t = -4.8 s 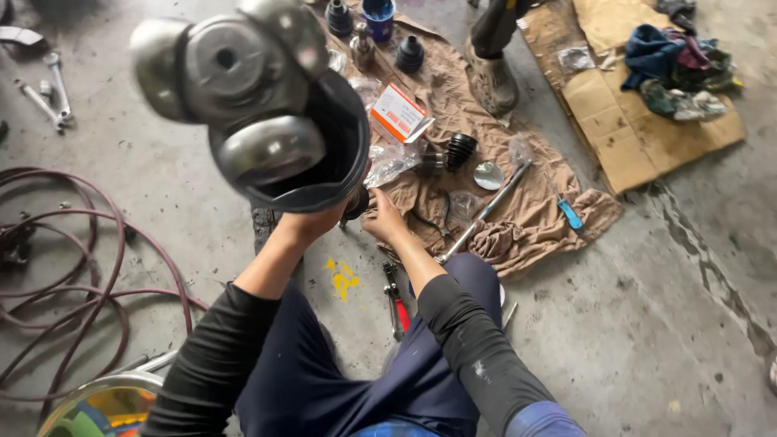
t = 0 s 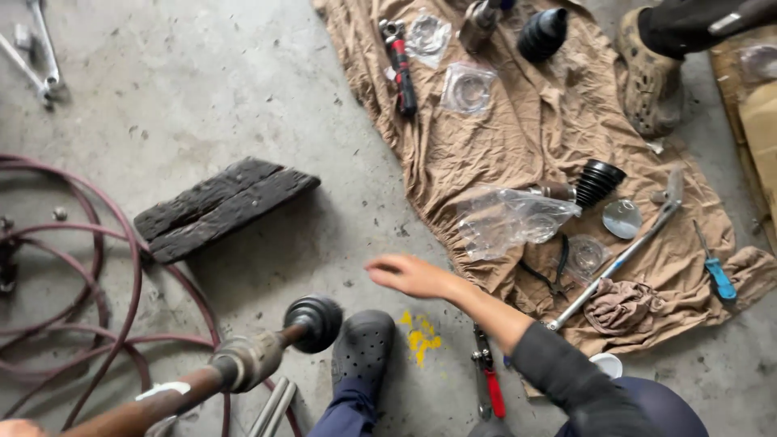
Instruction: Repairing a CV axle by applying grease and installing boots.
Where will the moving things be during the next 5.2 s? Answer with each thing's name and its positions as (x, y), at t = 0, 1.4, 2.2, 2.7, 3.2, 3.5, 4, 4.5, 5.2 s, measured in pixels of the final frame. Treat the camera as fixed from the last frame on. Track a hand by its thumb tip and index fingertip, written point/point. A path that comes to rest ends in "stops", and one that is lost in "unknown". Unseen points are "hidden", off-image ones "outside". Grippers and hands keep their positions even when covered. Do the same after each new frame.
CV axle shaft with black boots: (182, 391) (465, 273) (433, 278) (445, 285) (465, 275) (537, 258) (568, 246) (502, 267) (522, 293)
metal tripod joint housing: (556, 192) (556, 192) (556, 192) (556, 192) (556, 192) (556, 192) (577, 201) (607, 216) (577, 313)
left hand: (101, 357)/(98, 377) (492, 265)/(480, 263) (463, 267)/(455, 256) (471, 276)/(461, 261) (484, 279)/(467, 260) (516, 271)/(502, 253) (555, 267)/(534, 224) (552, 268)/(538, 226) (566, 325)/(571, 270)
right hand: (374, 278)/(368, 269) (632, 370)/(626, 358) (642, 352)/(640, 353) (662, 346)/(657, 340) (663, 356)/(663, 348) (659, 265)/(658, 254) (550, 209)/(546, 196) (642, 198)/(629, 201) (622, 303)/(611, 291)

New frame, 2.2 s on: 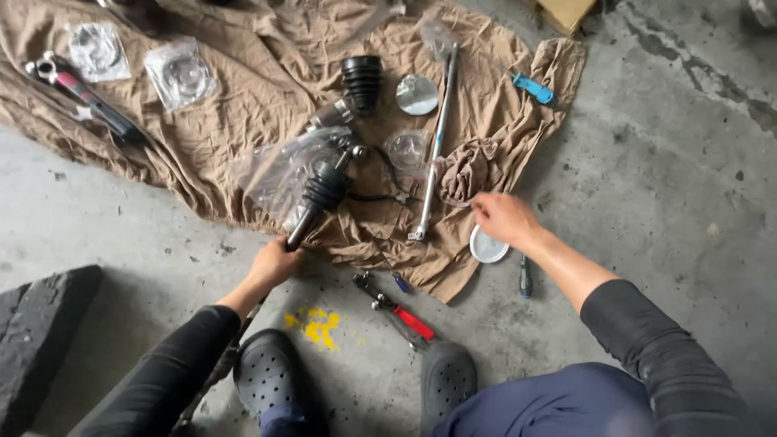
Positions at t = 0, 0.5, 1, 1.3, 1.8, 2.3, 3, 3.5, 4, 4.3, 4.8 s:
CV axle shaft with black boots: (267, 289) (273, 291) (276, 270) (309, 214) (323, 197) (276, 269) (319, 212) stops
metal tripod joint housing: (331, 117) (331, 117) (331, 117) (331, 117) (349, 116) (378, 113) (407, 220) (345, 307) (267, 284) (227, 206) (263, 160)
left hand: (301, 251)/(293, 244) (305, 257)/(293, 248) (313, 253)/(291, 246) (322, 231)/(299, 225) (346, 203)/(304, 178) (341, 208)/(306, 178) (370, 257)/(330, 210) (358, 342)/(327, 286) (282, 316)/(249, 274) (226, 231)/(175, 202) (261, 174)/(220, 146)
right hand: (476, 212)/(478, 213) (487, 196)/(483, 192) (489, 205)/(488, 197) (408, 142)/(404, 132) (316, 150)/(304, 140) (365, 86)/(366, 93) (417, 192)/(397, 191) (347, 269)/(327, 279) (346, 303)/(351, 307) (401, 233)/(412, 231) (235, 21)/(238, 18)

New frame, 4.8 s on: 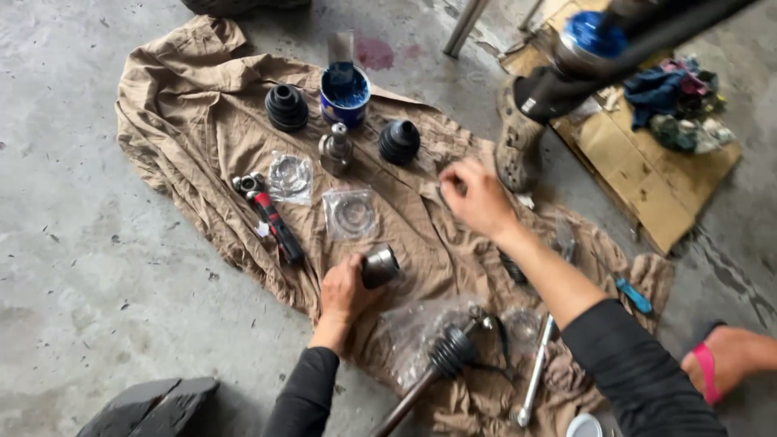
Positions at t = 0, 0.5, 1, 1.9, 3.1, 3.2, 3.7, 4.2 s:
orange and white card spatula: (341, 55) (341, 55) (338, 44) (334, 67) (332, 80) (334, 79) (376, 52) (476, 223)
right hand: (445, 182)/(445, 179) (331, 44)/outside (355, 47)/(341, 40) (353, 58)/(340, 59) (345, 80)/(340, 78) (348, 78)/(345, 75) (396, 69)/(396, 66) (500, 225)/(476, 203)

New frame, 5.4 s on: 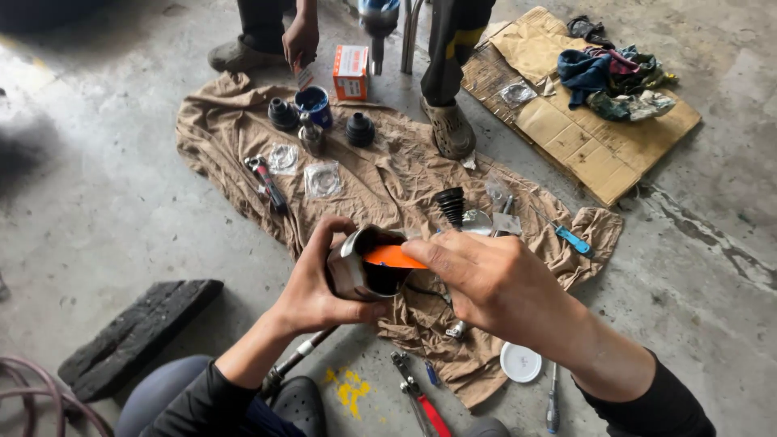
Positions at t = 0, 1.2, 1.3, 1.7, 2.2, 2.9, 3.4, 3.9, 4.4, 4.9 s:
metal tripod joint housing: (364, 263) (363, 285) (364, 288) (372, 290) (376, 289) (372, 286) (391, 276) (428, 248) (388, 245) (341, 217)
orange and white card spatula: (396, 257) (388, 298) (388, 300) (401, 305) (411, 304) (427, 287) (437, 253) (470, 202) (429, 194) (398, 167)
left hand: (380, 309)/(360, 229) (376, 329)/(355, 251) (376, 331)/(359, 256) (384, 335)/(367, 258) (386, 334)/(370, 257) (382, 331)/(359, 253) (408, 317)/(373, 241) (450, 287)/(409, 223) (409, 271)/(371, 231) (355, 227)/(328, 212)
right hand: (453, 277)/(410, 242) (448, 307)/(395, 296) (446, 303)/(399, 297) (453, 300)/(411, 299) (471, 296)/(423, 297) (470, 268)/(433, 277) (512, 248)/(468, 245) (490, 200)/(477, 179) (448, 190)/(436, 179) (410, 164)/(404, 158)

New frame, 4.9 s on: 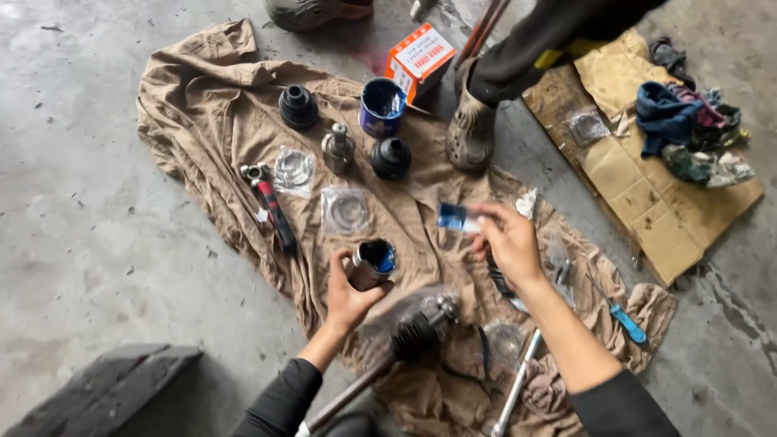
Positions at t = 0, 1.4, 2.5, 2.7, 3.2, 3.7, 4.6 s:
metal tripod joint housing: (370, 263) (390, 272) (391, 275) (390, 274) (374, 274) (384, 274) (422, 295)
orange and white card spatula: (461, 218) (426, 99) (416, 126) (413, 126) (430, 129) (444, 251) (445, 313)
left hand: (389, 283)/(353, 252) (395, 292)/(375, 254) (397, 294)/(377, 256) (397, 294)/(375, 256) (383, 294)/(360, 257) (400, 296)/(357, 263) (442, 319)/(392, 282)
right hand: (481, 221)/(470, 208) (439, 96)/(431, 98) (432, 125)/(428, 127) (431, 127)/(427, 128) (448, 141)/(448, 141) (467, 260)/(453, 244) (488, 333)/(455, 304)

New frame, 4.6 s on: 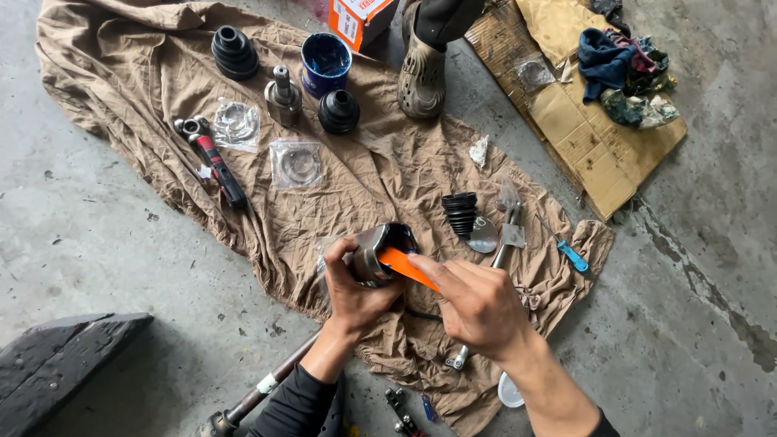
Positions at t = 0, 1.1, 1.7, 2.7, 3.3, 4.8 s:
metal tripod joint housing: (384, 252) (388, 260) (384, 266) (352, 243) (350, 237) (356, 237)
orange and white card spatula: (408, 266) (419, 268) (418, 260) (411, 132) (350, 65) (331, 83)
left hand: (405, 274)/(353, 243) (399, 281)/(358, 246) (394, 288)/(355, 248) (360, 260)/(328, 231) (363, 258)/(327, 224) (365, 256)/(334, 222)
right hand: (449, 279)/(416, 255) (427, 273)/(413, 271) (450, 260)/(434, 258) (428, 131)/(425, 120) (356, 59)/(346, 52) (344, 76)/(329, 74)

